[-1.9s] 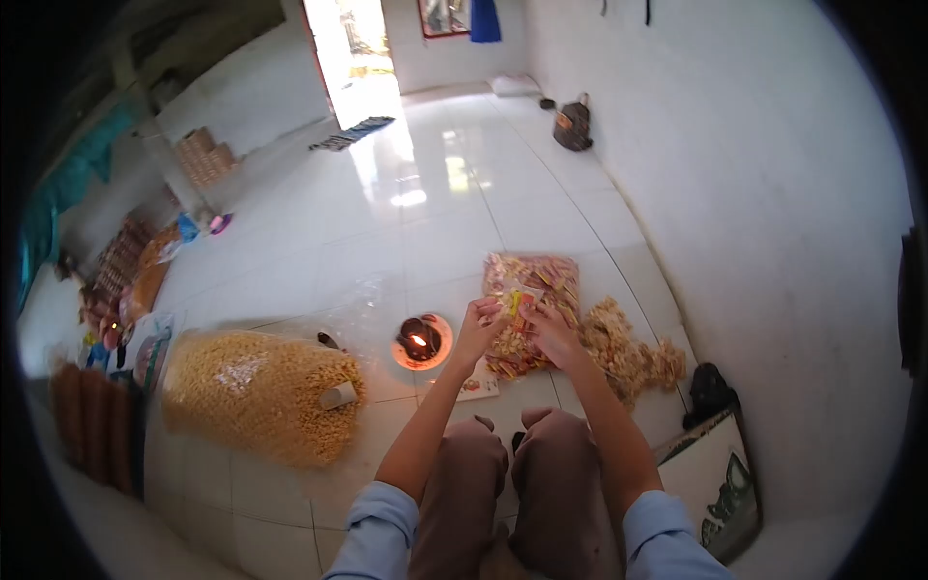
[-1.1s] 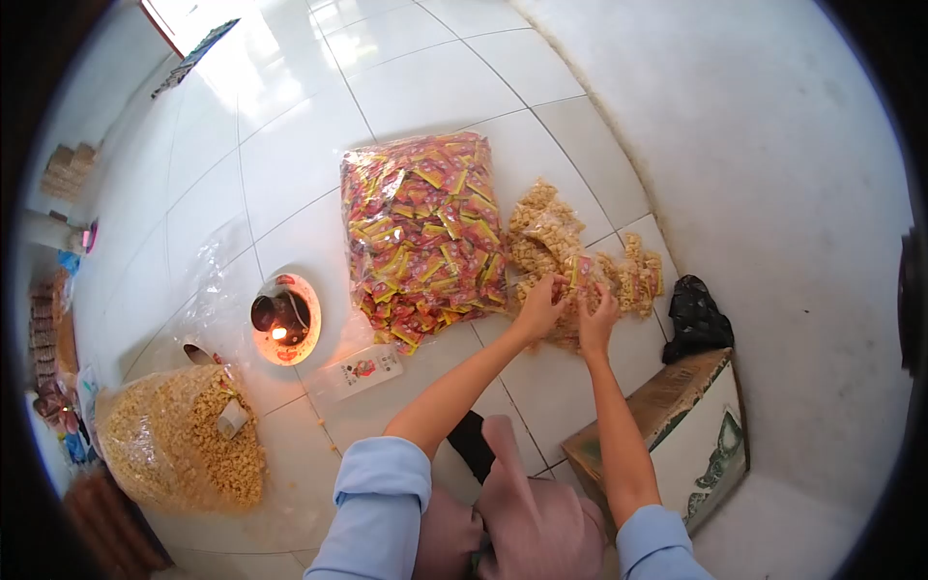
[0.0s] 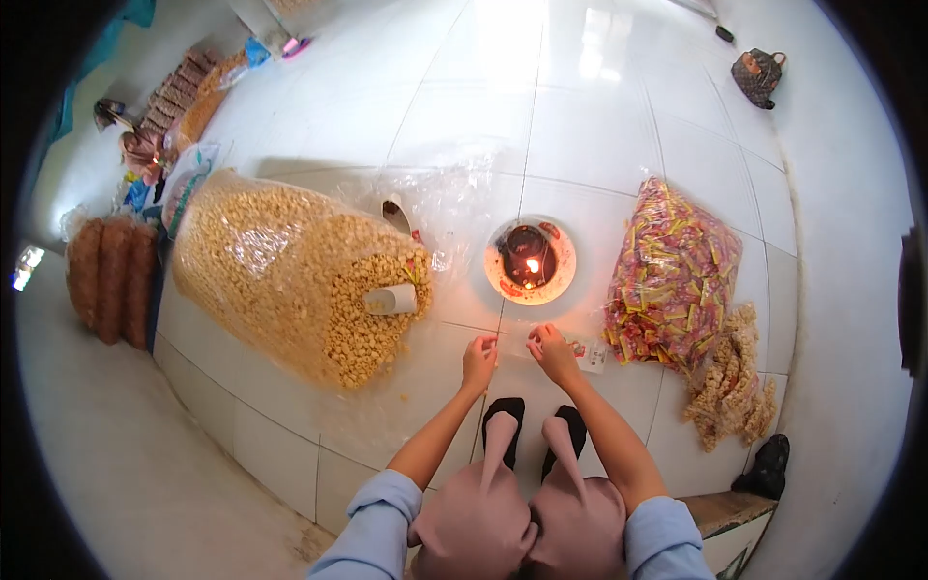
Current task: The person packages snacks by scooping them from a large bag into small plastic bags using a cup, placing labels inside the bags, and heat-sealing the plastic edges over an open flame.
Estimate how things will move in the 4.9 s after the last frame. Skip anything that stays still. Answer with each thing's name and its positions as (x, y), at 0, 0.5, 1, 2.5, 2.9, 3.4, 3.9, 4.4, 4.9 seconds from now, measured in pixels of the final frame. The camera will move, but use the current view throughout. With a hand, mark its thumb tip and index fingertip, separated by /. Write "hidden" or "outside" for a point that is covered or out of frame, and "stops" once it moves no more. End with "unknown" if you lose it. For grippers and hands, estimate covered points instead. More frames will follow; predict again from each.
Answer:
small clear plastic bag: (513, 347) (515, 336) (505, 335) (523, 366) (524, 383) (510, 398) (504, 384) (399, 407) (353, 355)
left hand: (496, 347)/(493, 337) (504, 331)/(501, 333) (474, 319)/(489, 313) (493, 325)/(475, 316) (473, 339)/(468, 330) (451, 348)/(452, 332) (427, 350)/(429, 342) (454, 420)/(416, 341) (372, 361)/(355, 350)
right hand: (528, 345)/(534, 339) (523, 341)/(530, 329) (523, 322)/(539, 303) (622, 342)/(638, 294) (603, 352)/(614, 326) (592, 380)/(574, 344) (600, 383)/(584, 335) (441, 382)/(435, 354) (357, 348)/(352, 343)

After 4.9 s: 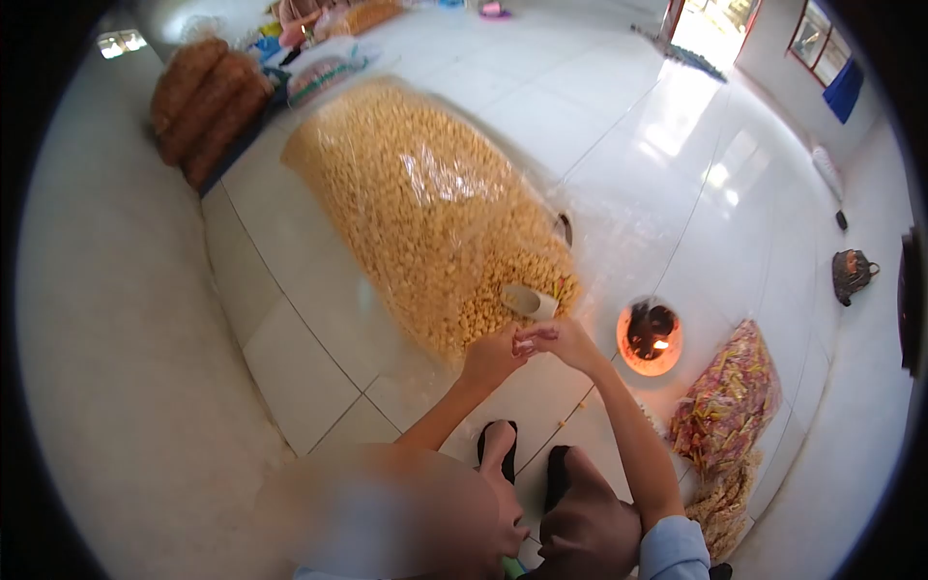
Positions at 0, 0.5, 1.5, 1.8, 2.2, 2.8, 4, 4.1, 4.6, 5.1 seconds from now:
white plastic scoop cup: (529, 302) (526, 299) (529, 280) (551, 253) (549, 271) (537, 259) (527, 305) stops
small clear plastic bag: (523, 345) (498, 334) (492, 312) (512, 284) (518, 289) (515, 287) (513, 269) (527, 253) (714, 362) (794, 419)
left hand: (528, 357)/(518, 340) (513, 336)/(497, 332) (508, 313)/(490, 307) (523, 289)/(506, 276) (525, 297)/(512, 277) (523, 295)/(509, 273) (529, 277)/(507, 239) (533, 263)/(519, 225) (747, 277)/(739, 270) (790, 434)/(800, 392)
right hand: (532, 341)/(524, 332) (538, 320)/(544, 286) (540, 301)/(539, 263) (572, 272)/(561, 228) (571, 279)/(550, 248) (563, 259)/(542, 239) (532, 269)/(535, 265) (549, 258)/(552, 252) (772, 330)/(770, 299) (828, 406)/(825, 400)

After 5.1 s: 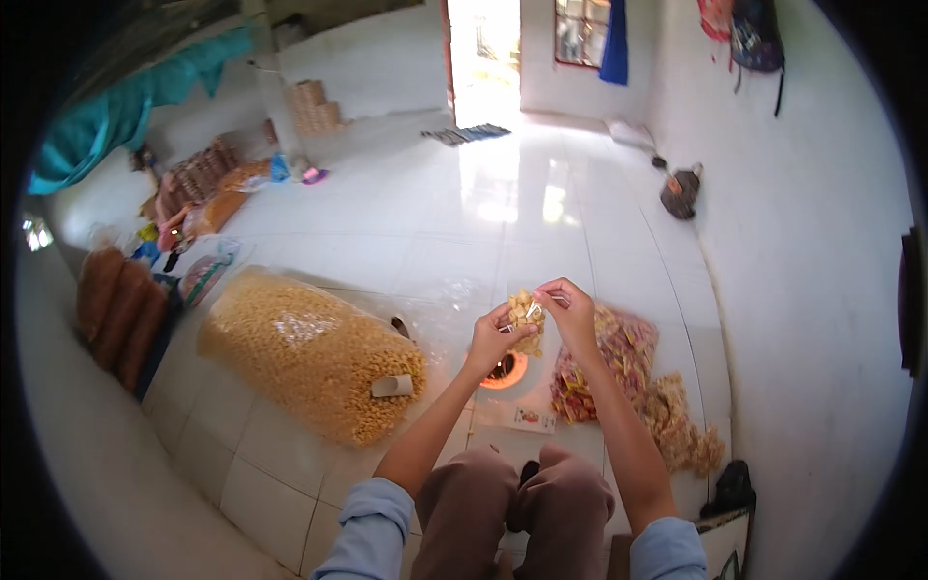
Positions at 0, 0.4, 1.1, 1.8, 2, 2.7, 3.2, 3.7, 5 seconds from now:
small clear plastic bag: (526, 319) (563, 390) (549, 394) (505, 343) (490, 349) (480, 345) (484, 345) stops
red and yellow label sachet: hidden hidden (586, 405) (523, 337) (494, 341) hidden hidden hidden hidden
left hand: (535, 329)/(529, 304) (577, 401)/(566, 377) (561, 401)/(548, 385) (528, 349)/(494, 313) (512, 356)/(481, 321) (501, 354)/(476, 316) (504, 353)/(482, 317) (493, 344)/(493, 329) (480, 318)/(485, 316)
right hand: (537, 292)/(540, 291) (573, 384)/(577, 381) (585, 404)/(590, 399) (538, 338)/(535, 329) (502, 339)/(502, 330) (492, 331)/(490, 326) (488, 342)/(490, 338) (500, 326)/(508, 309) (500, 317)/(502, 318)

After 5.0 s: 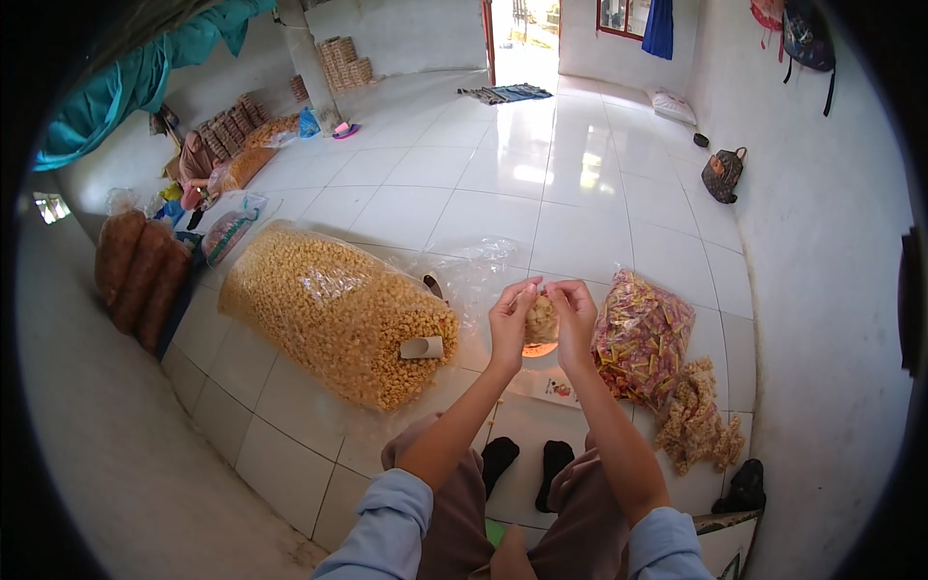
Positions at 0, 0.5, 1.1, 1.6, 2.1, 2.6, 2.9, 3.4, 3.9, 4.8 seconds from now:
left hand: (533, 286)/(538, 284) (527, 285)/(529, 285) (525, 282)/(524, 280) (517, 277)/(513, 278) (521, 281)/(518, 280) (518, 289)/(516, 281) (516, 290)/(515, 282) (542, 292)/(525, 284) (531, 284)/(532, 282) (529, 283)/(520, 277)
right hand: (554, 286)/(555, 288) (544, 292)/(543, 290) (561, 285)/(557, 280) (565, 283)/(565, 281) (564, 283)/(567, 281) (562, 289)/(560, 280) (561, 292)/(560, 280) (530, 307)/(541, 293) (558, 289)/(555, 287) (573, 286)/(570, 280)

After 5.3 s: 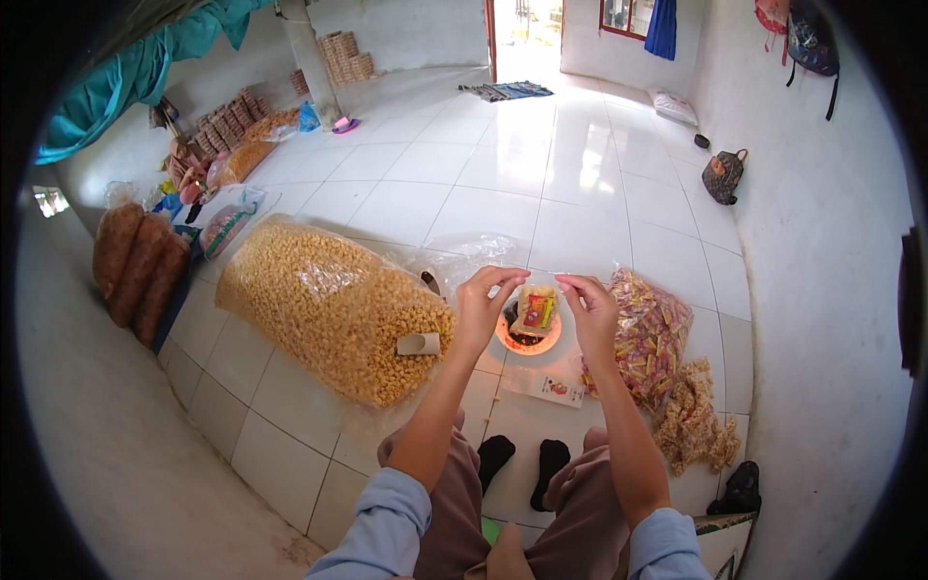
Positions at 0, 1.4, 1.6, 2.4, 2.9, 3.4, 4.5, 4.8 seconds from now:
small clear plastic bag: (536, 306) (535, 342) (539, 357) (543, 375) (541, 361) (539, 354) stops
red and yellow label sachet: (538, 310) (534, 341) (538, 355) (543, 373) (541, 358) (539, 352) stops
left hand: (520, 282)/(523, 271) (529, 305)/(527, 303) (533, 327)/(528, 328) (529, 361)/(528, 364) (524, 347)/(523, 349) (521, 344)/(522, 346) (523, 338)/(512, 336) (522, 338)/(511, 336)
right hand: (565, 286)/(562, 276) (543, 307)/(540, 310) (548, 325)/(542, 327) (544, 355)/(542, 359) (539, 339)/(539, 343) (535, 334)/(533, 337) (542, 327)/(542, 328) (544, 326)/(543, 328)

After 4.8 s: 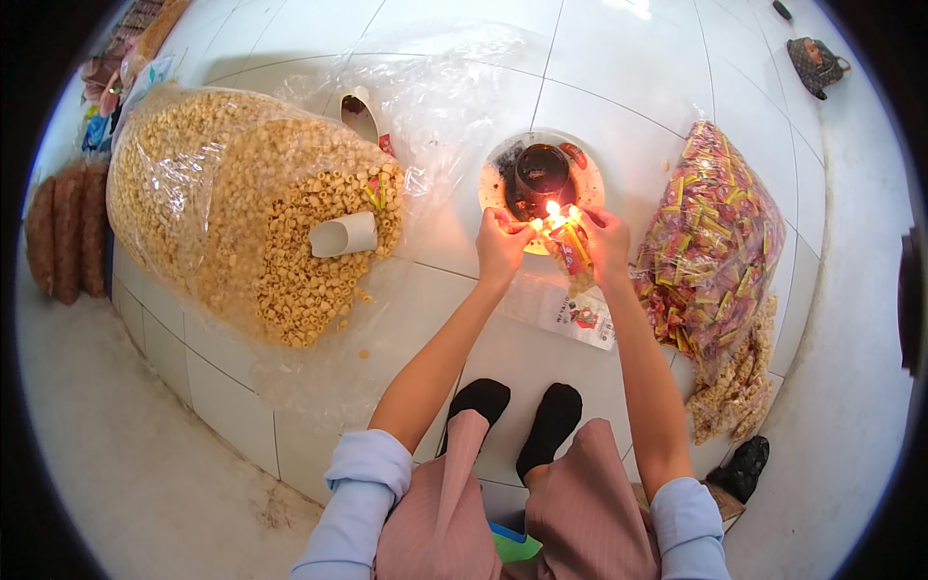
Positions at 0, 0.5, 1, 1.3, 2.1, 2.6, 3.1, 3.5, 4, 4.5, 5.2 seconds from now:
small clear plastic bag: (568, 251) (544, 287) (565, 297) (555, 312) (552, 281) (550, 266) (552, 256) (562, 257) (566, 259) (554, 256) (589, 506)
red and yellow label sachet: (570, 249) (549, 287) (566, 297) (558, 316) (554, 281) (553, 261) (553, 254) (565, 254) (569, 255) (557, 251) (582, 509)
left hand: (532, 226)/(509, 219) (547, 302)/(527, 302) (548, 307)/(522, 307) (535, 284)/(505, 279) (531, 242)/(533, 240) (526, 227)/(529, 228) (527, 221)/(528, 220) (540, 221)/(541, 219) (545, 222)/(544, 221) (529, 220)/(532, 218) (512, 431)/(464, 358)
right hand: (576, 209)/(573, 208) (581, 295)/(590, 273) (597, 293)/(597, 279) (628, 268)/(627, 252) (580, 245)/(575, 245) (574, 226)/(571, 230) (575, 219)/(570, 219) (589, 218)/(584, 221) (595, 221)/(590, 224) (580, 216)/(577, 219) (636, 480)/(645, 473)

